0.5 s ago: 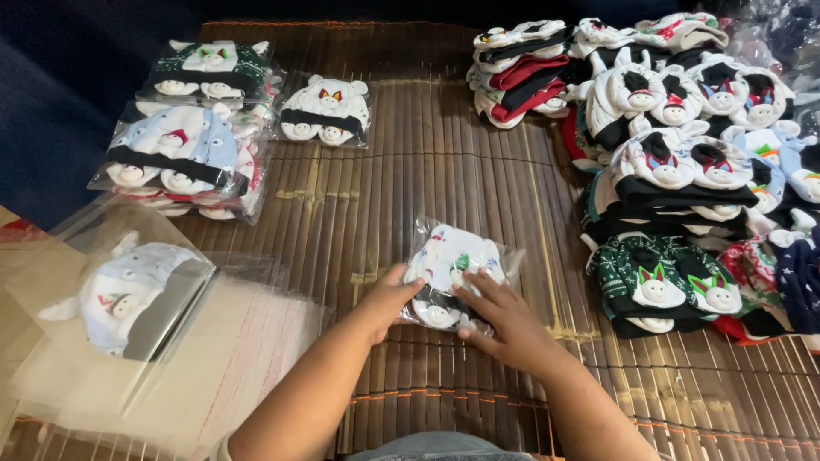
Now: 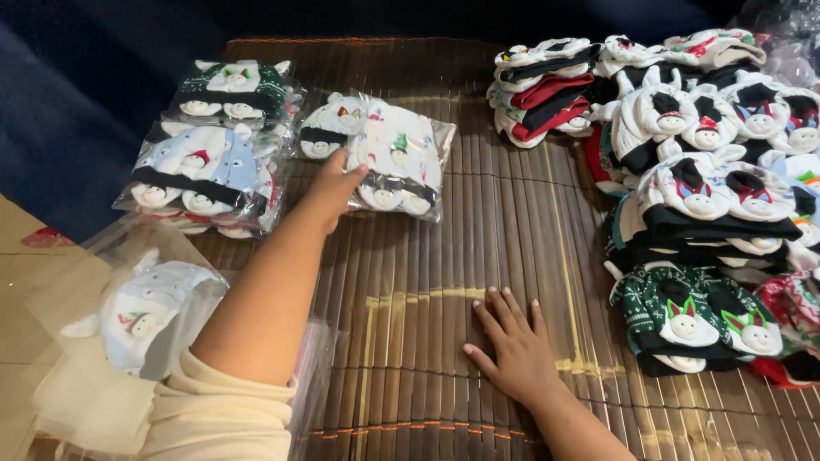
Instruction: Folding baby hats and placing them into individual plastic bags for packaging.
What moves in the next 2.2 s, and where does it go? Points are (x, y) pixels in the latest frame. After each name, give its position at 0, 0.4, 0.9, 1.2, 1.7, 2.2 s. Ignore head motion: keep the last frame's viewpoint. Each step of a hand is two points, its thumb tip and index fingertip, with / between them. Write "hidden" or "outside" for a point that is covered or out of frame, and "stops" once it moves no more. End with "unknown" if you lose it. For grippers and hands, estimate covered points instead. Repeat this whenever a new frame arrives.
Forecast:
bagged white patterned baby hat set: (400, 159) (355, 109) (349, 123) stops
left hand: (363, 171)/(355, 150) (327, 116)/(322, 106) (384, 149)/(373, 118) (381, 170)/(375, 133) (461, 208)/(441, 175) (485, 285)/(477, 246)

